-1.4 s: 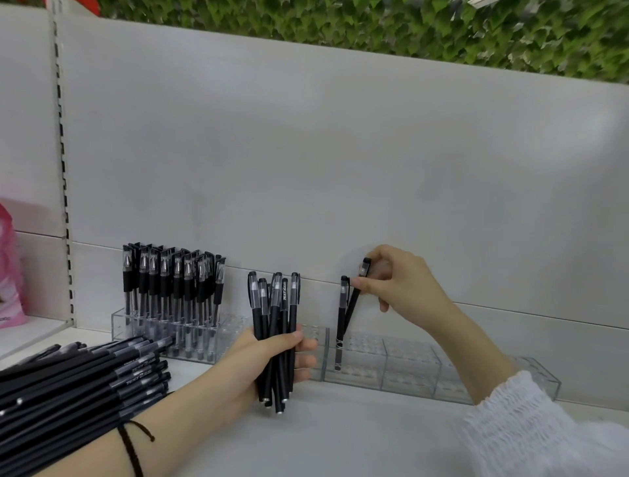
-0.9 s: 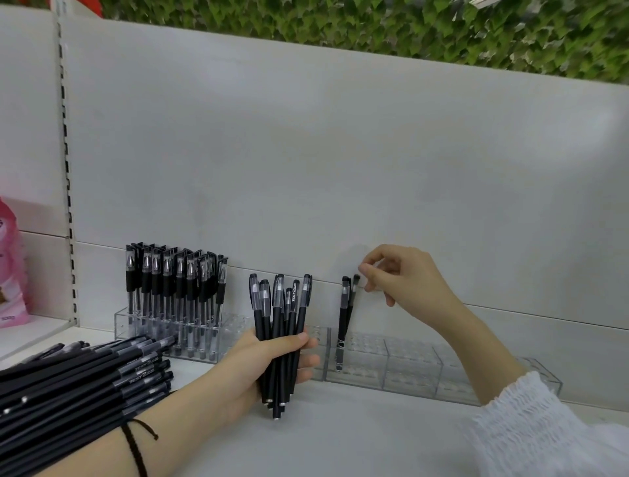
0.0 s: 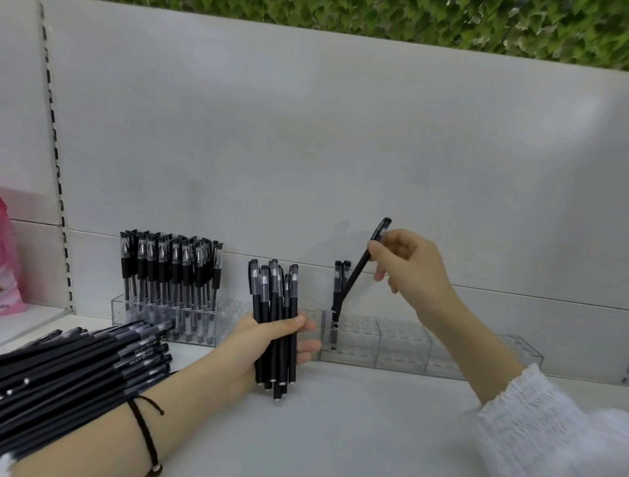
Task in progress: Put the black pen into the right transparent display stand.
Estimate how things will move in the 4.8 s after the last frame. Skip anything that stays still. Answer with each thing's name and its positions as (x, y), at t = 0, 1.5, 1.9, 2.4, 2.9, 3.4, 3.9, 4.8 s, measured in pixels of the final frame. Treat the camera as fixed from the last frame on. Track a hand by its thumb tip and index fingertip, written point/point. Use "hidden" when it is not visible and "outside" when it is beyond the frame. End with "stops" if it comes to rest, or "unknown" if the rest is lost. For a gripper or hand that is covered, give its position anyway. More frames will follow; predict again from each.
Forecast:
bunch of black pens: (274, 328) (283, 337) (286, 339) (288, 344) (295, 344) (286, 346) (285, 348) (287, 352)
black pen: (361, 266) (337, 312) (337, 312) (337, 312) (337, 312) (337, 312) (337, 312) hidden
black pen: hidden (376, 272) (368, 277) (349, 298) (347, 302) (347, 302) (347, 302) hidden
black pen: hidden hidden hidden hidden (315, 350) (360, 288) (365, 281) (350, 305)
left hand: (309, 321)/(311, 319) (316, 326)/(320, 326) (318, 329)/(322, 330) (320, 328)/(326, 329) (324, 334)/(329, 325) (317, 330)/(322, 330) (317, 335)/(320, 334) (319, 338)/(320, 337)
right hand: (368, 243)/(369, 249) (387, 258)/(390, 259) (374, 264)/(378, 263) (352, 280)/(355, 283) (328, 289)/(334, 308) (381, 257)/(378, 260) (388, 250)/(384, 251) (358, 272)/(358, 275)

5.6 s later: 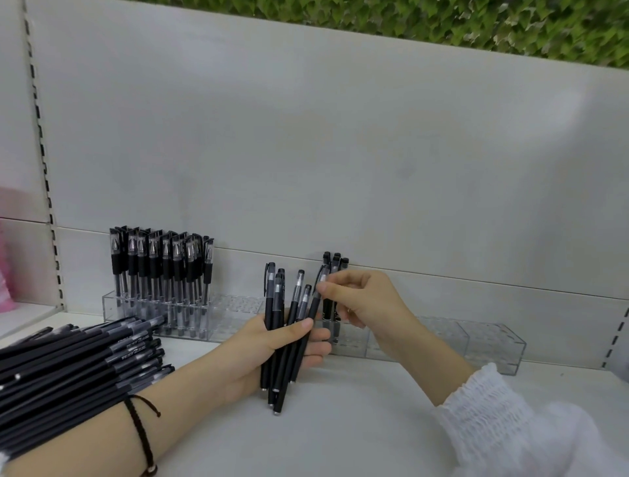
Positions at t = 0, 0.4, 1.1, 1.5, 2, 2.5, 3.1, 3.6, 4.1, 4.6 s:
bunch of black pens: (281, 339) (278, 340) (286, 337) (277, 335) (279, 335) (313, 332) (299, 333) (303, 340) (306, 341) (312, 342)
black pen: (310, 323) (364, 277) (339, 301) hidden hidden hidden hidden hidden hidden hidden
black pen: hidden hidden (306, 345) (358, 278) (357, 290) (353, 297) (353, 297) (353, 297) hidden hidden
left hand: (313, 322)/(322, 322) (306, 314)/(318, 309) (316, 317)/(323, 318) (301, 306)/(317, 309) (303, 306)/(317, 309) (328, 307)/(325, 319) (321, 303)/(330, 310) (323, 305)/(320, 322) (324, 316)/(321, 325) (335, 310)/(341, 316)
right hand: (316, 285)/(320, 287) (378, 251)/(378, 248) (316, 290)/(324, 299) (375, 249)/(376, 250) (363, 255)/(368, 256) (362, 282)/(359, 282) (371, 263)/(367, 271) (374, 262)/(374, 264) (357, 280)/(356, 284) (340, 284)/(346, 301)

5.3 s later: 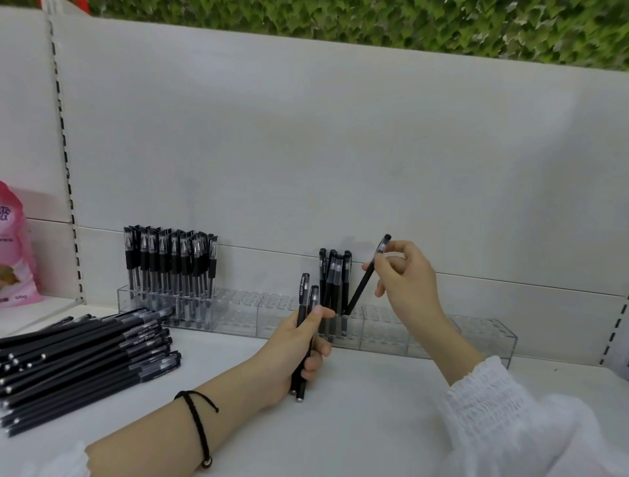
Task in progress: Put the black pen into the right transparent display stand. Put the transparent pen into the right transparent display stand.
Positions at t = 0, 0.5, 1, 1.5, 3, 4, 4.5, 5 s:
black pen: (369, 274) (348, 296) hidden hidden hidden hidden hidden hidden
black pen: (300, 330) (301, 327) (372, 275) (372, 268) (359, 292) hidden hidden hidden
black pen: (308, 342) (310, 337) (306, 341) (310, 342) (348, 283) (358, 289) stops
left hand: (321, 304)/(334, 314) (325, 309)/(322, 319) (324, 303)/(336, 321) (317, 319)/(322, 326) (328, 305)/(333, 315) (305, 331)/(290, 325) (151, 319)/(134, 318) (131, 306)/(116, 302)
right hand: (380, 252)/(381, 248) (347, 272)/(355, 284) (389, 240)/(381, 252) (385, 237)/(379, 245) (353, 264)/(352, 276) (353, 301)/(361, 307) (245, 344)/(249, 317) (155, 325)/(170, 307)

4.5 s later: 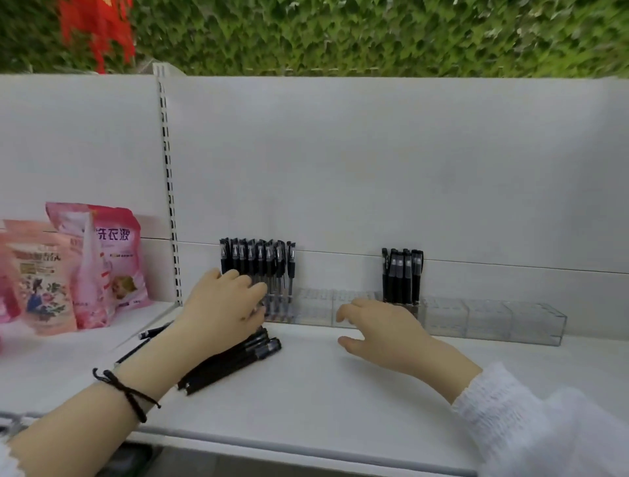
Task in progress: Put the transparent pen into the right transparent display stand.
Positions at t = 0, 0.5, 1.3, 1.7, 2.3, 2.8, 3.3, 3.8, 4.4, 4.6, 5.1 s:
black pen: hidden hidden (234, 303) (221, 288) (226, 289) (221, 293) hidden hidden hidden hidden hidden
black pen: hidden hidden hidden hidden (234, 326) (227, 304) hidden hidden hidden hidden hidden
black pen: hidden hidden hidden hidden hidden hidden (214, 346) (224, 312) (213, 308) hidden hidden
black pen: hidden hidden hidden hidden hidden hidden hidden hidden (222, 323) (230, 311) hidden
bunch of black pens: hidden hidden hidden hidden hidden (221, 301) (213, 298) (216, 303) (210, 304) (213, 308) (207, 304)
left hand: (260, 311)/(248, 311) (235, 303)/(224, 300) (249, 302)/(248, 307) (234, 280)/(239, 289) (233, 281)/(239, 294) (241, 273)/(240, 286) (226, 262)/(231, 279) (237, 266)/(244, 284) (233, 273)/(232, 282) (240, 280)/(247, 287) (234, 274)/(227, 283)
right hand: (338, 328)/(335, 307) (260, 316)/(265, 303) (254, 296)/(254, 288) (254, 313)/(261, 304) (245, 299)/(258, 292) (248, 271)/(259, 268) (232, 320)/(249, 323) (253, 275)/(256, 275) (253, 311)/(251, 309) (253, 290)/(253, 286) (246, 340)/(251, 332)

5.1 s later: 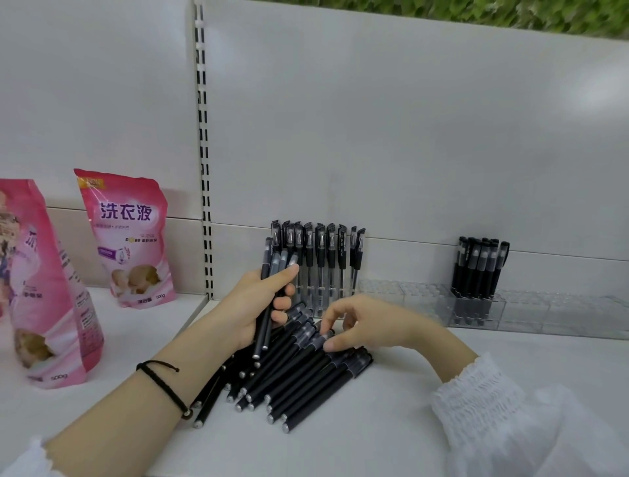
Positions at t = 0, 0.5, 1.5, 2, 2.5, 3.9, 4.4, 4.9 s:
black pen: (291, 368) (305, 316) hidden hidden hidden hidden hidden hidden
black pen: hidden (328, 394) (330, 389) (323, 375) (318, 320) hidden hidden hidden
black pen: hidden hidden hidden hidden hidden (319, 362) (306, 324) (293, 316)
black pen: hidden hidden hidden hidden (320, 380) (322, 369) (313, 369) (313, 369)
bunch of black pens: (270, 303) (278, 305) (275, 310) (274, 311) (287, 319) (282, 309) (288, 319) (289, 316)
left hand: (301, 267)/(293, 277) (313, 275)/(319, 286) (302, 274)/(298, 284) (308, 277)/(304, 287) (323, 287)/(333, 309) (315, 288)/(311, 301) (330, 297)/(339, 317) (331, 305)/(326, 310)
right hand: (321, 346)/(322, 335) (329, 280)/(326, 270) (360, 366)/(343, 342) (360, 353)/(349, 344) (343, 279)/(333, 283) (359, 362)/(350, 343) (333, 306)/(325, 290) (327, 301)/(324, 276)

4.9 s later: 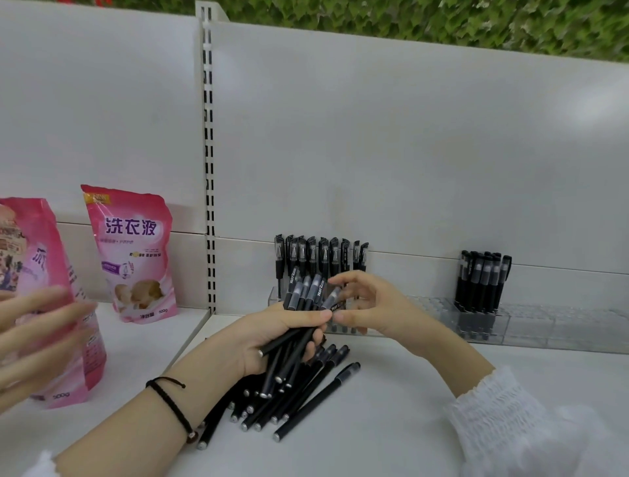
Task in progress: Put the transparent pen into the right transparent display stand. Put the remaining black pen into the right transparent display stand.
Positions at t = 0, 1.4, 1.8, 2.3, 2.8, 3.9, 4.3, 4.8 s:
black pen: (317, 400) (317, 400) (339, 391) (362, 360) (399, 345) hidden hidden hidden
bunch of black pens: (294, 332) (295, 316) (297, 320) (310, 328) (329, 321) (420, 313) (482, 314) (470, 324)
black pen: hidden hidden hidden hidden hidden (440, 306) (527, 269) (527, 275)
left hand: (336, 321)/(331, 326) (325, 307)/(328, 306) (328, 315)/(327, 317) (344, 322)/(339, 324) (368, 319)/(369, 303) (455, 300)/(444, 284) (507, 296)/(509, 302) (498, 308)/(481, 308)
right hand: (332, 317)/(328, 290) (340, 363)/(330, 347) (347, 369)/(334, 358) (357, 332)/(348, 327) (350, 287)/(348, 269) (435, 279)/(437, 276) (532, 248)/(526, 248) (530, 261)/(531, 254)

